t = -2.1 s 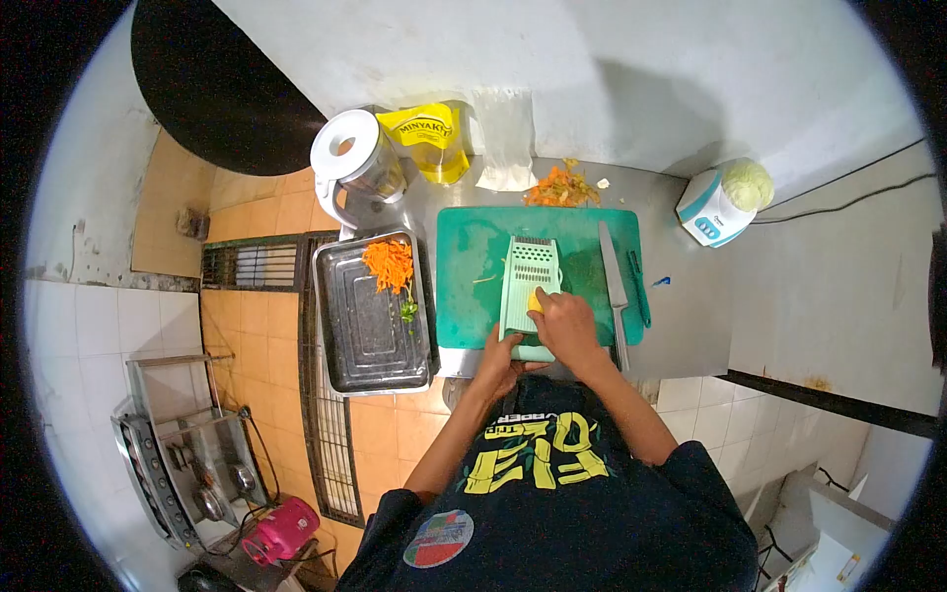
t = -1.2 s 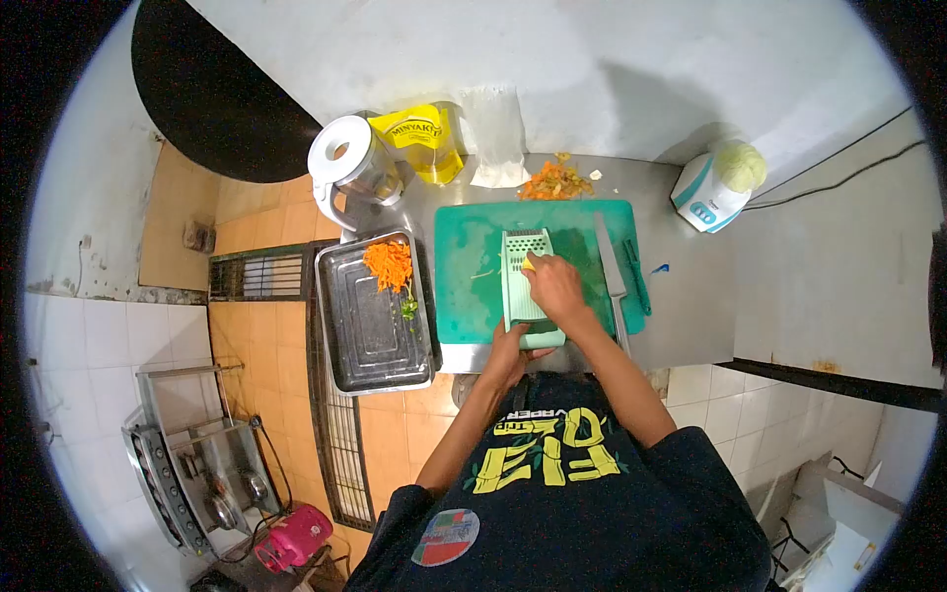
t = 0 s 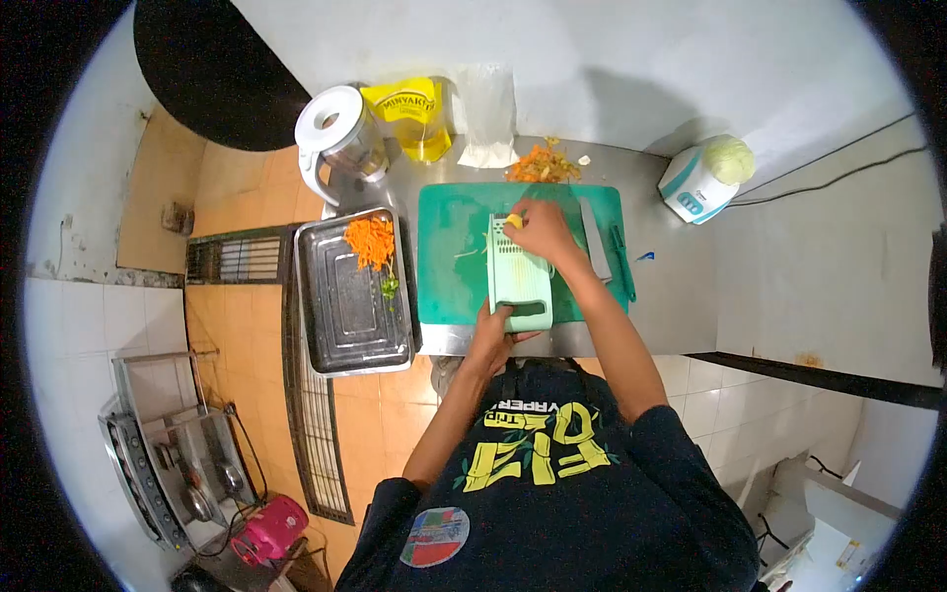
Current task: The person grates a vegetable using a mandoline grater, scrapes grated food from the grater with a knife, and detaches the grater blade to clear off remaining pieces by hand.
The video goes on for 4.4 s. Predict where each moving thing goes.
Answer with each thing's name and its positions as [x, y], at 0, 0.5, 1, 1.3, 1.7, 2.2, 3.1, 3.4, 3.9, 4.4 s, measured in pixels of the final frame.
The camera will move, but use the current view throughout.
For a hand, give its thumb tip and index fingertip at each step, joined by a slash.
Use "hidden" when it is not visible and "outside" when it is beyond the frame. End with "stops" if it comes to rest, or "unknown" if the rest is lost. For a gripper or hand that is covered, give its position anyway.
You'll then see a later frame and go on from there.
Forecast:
light green mandoline grater: [519, 271] [520, 269] [537, 287] [529, 277] [527, 279] [524, 274] stops
peeled yellow potato piece: [516, 222] [512, 259] [530, 266] [521, 257] hidden hidden hidden [514, 221] [512, 230] [511, 268]
right hand: [506, 229]/[517, 219] [508, 266]/[514, 253] [517, 228]/[518, 227] [515, 236]/[514, 228] [482, 242]/[482, 219] [491, 218]/[489, 202] [496, 203]/[494, 186] [513, 231]/[519, 215] [506, 240]/[513, 224] [508, 277]/[515, 260]

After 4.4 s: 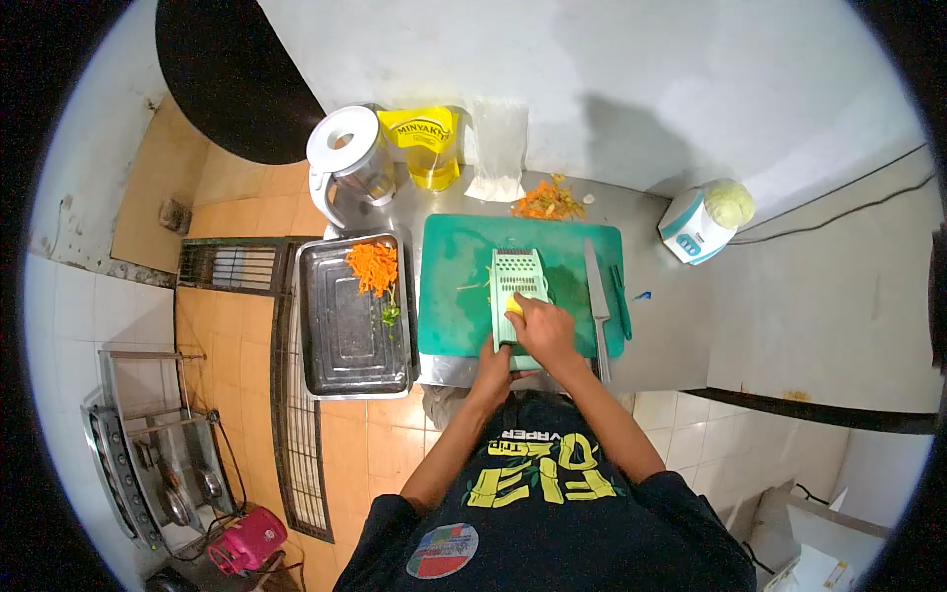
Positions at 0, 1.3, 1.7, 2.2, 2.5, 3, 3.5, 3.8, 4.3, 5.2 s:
peeled yellow potato piece: [515, 305] [511, 254] [514, 266] [520, 301] [515, 303] [517, 298] [516, 305] [518, 303] [522, 291] hidden
right hand: [511, 314]/[519, 297] [505, 260]/[515, 252] [506, 271]/[514, 255] [516, 306]/[524, 293] [513, 312]/[517, 296] [517, 304]/[520, 295] [515, 317]/[514, 299] [517, 314]/[518, 302] [521, 298]/[524, 290] [501, 272]/[504, 260]

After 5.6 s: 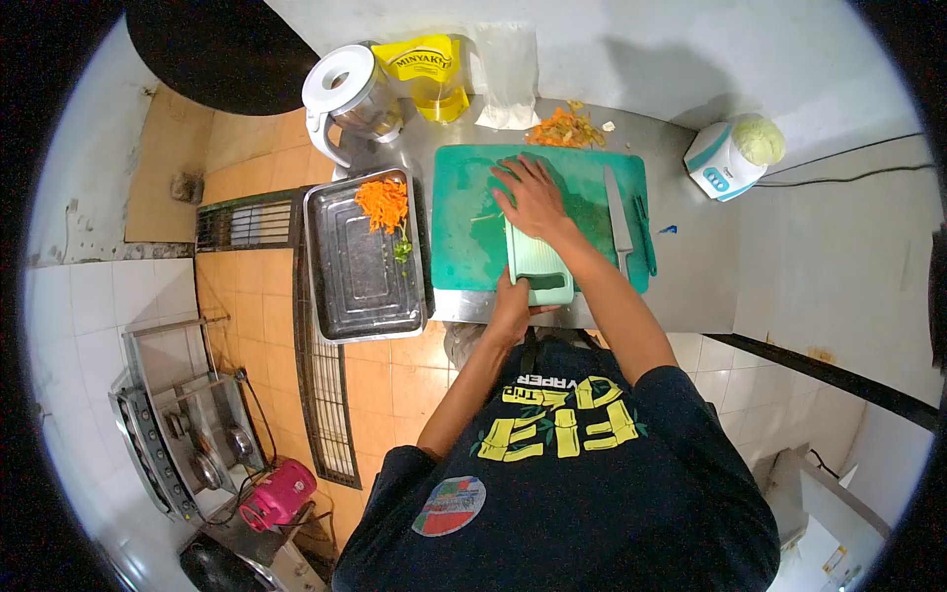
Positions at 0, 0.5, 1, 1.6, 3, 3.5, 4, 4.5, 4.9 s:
peeled yellow potato piece: hidden hidden hidden [529, 191] hidden [525, 211] hidden hidden hidden
right hand: [497, 191]/[497, 169] [495, 175]/[495, 147] [513, 164]/[511, 148] [528, 194]/[525, 184] [493, 176]/[501, 149] [498, 157]/[497, 140] [491, 181]/[486, 156] [491, 169]/[483, 149] [494, 157]/[492, 138]

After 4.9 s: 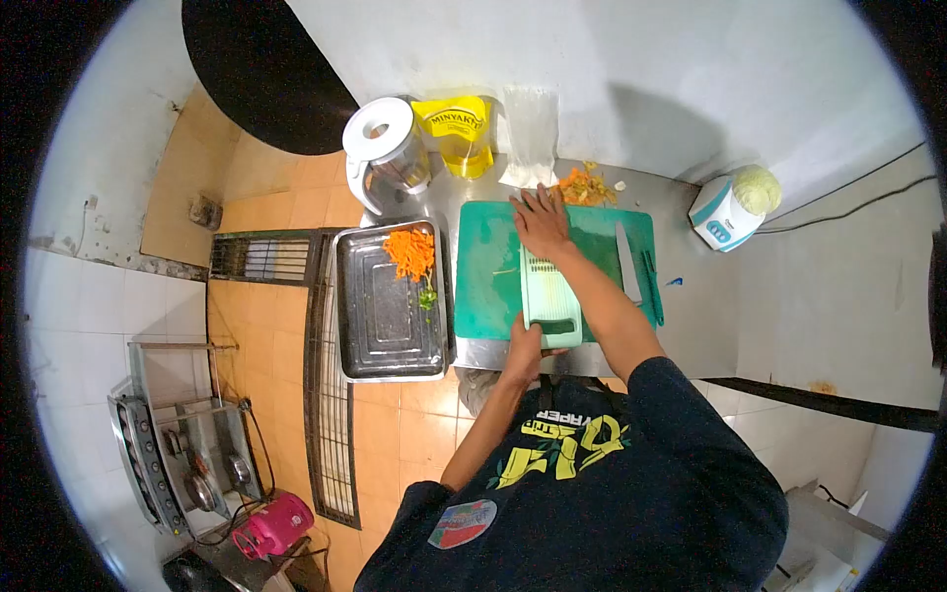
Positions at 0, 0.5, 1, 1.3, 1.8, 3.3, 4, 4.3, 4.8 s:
peeled yellow potato piece: hidden [535, 238] [541, 247] [537, 276] [532, 273] hidden [552, 272] [552, 258] hidden
right hand: [517, 214]/[514, 196] [539, 224]/[539, 209] [539, 256]/[540, 243] [534, 283]/[541, 275] [533, 281]/[534, 268] [534, 265]/[537, 263] [555, 278]/[559, 273] [554, 264]/[557, 258] [549, 244]/[550, 240]

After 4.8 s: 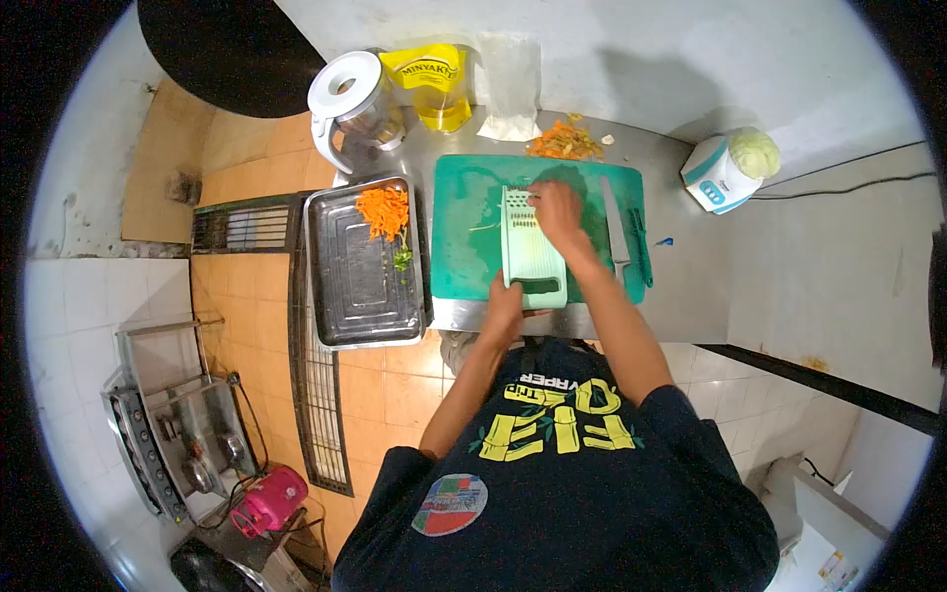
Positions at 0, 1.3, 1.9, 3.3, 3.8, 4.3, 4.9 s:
light green mandoline grater: [533, 244] [513, 230] [514, 233] [520, 238] stops
peeled yellow potato piece: hidden [516, 199] [514, 194] [527, 228] [522, 207] [531, 231] [531, 199]
left hand: [521, 284]/[523, 263] [507, 271]/[509, 250] [508, 275]/[510, 253] [510, 280]/[511, 258] stops
right hand: [530, 198]/[531, 195] [515, 207]/[519, 190] [515, 199]/[519, 186] [528, 233]/[531, 226] [520, 208]/[526, 208] [535, 233]/[538, 231] [526, 193]/[529, 190]

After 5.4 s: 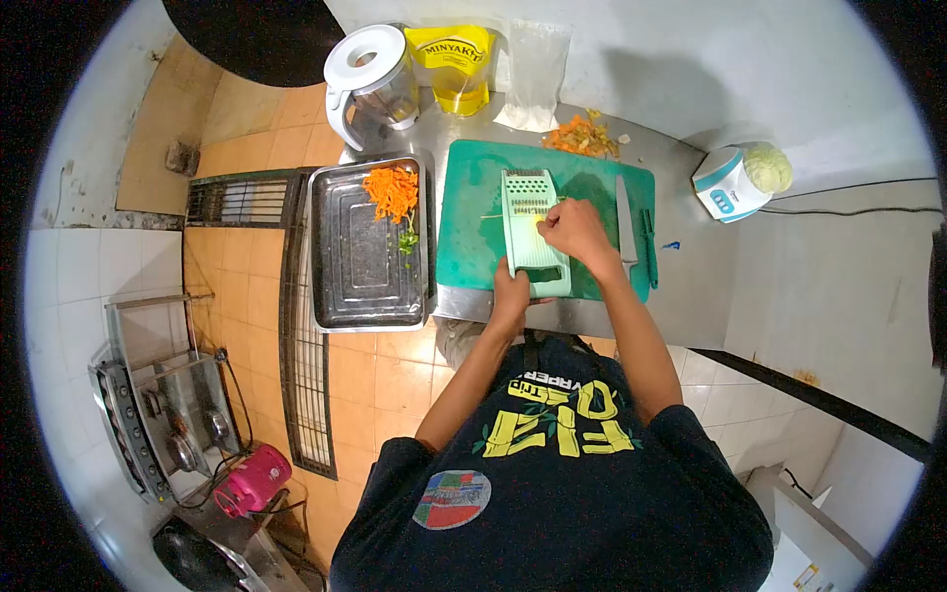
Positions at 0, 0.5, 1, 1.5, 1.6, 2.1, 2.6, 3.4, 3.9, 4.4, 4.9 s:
right hand: [544, 226]/[553, 226] [535, 205]/[545, 212] [538, 232]/[547, 236] [532, 214]/[543, 221] [532, 228]/[543, 235] [530, 201]/[539, 209] [532, 210]/[537, 212] [527, 209]/[532, 214] [526, 204]/[534, 211] [529, 197]/[538, 206] [528, 219]/[542, 222]

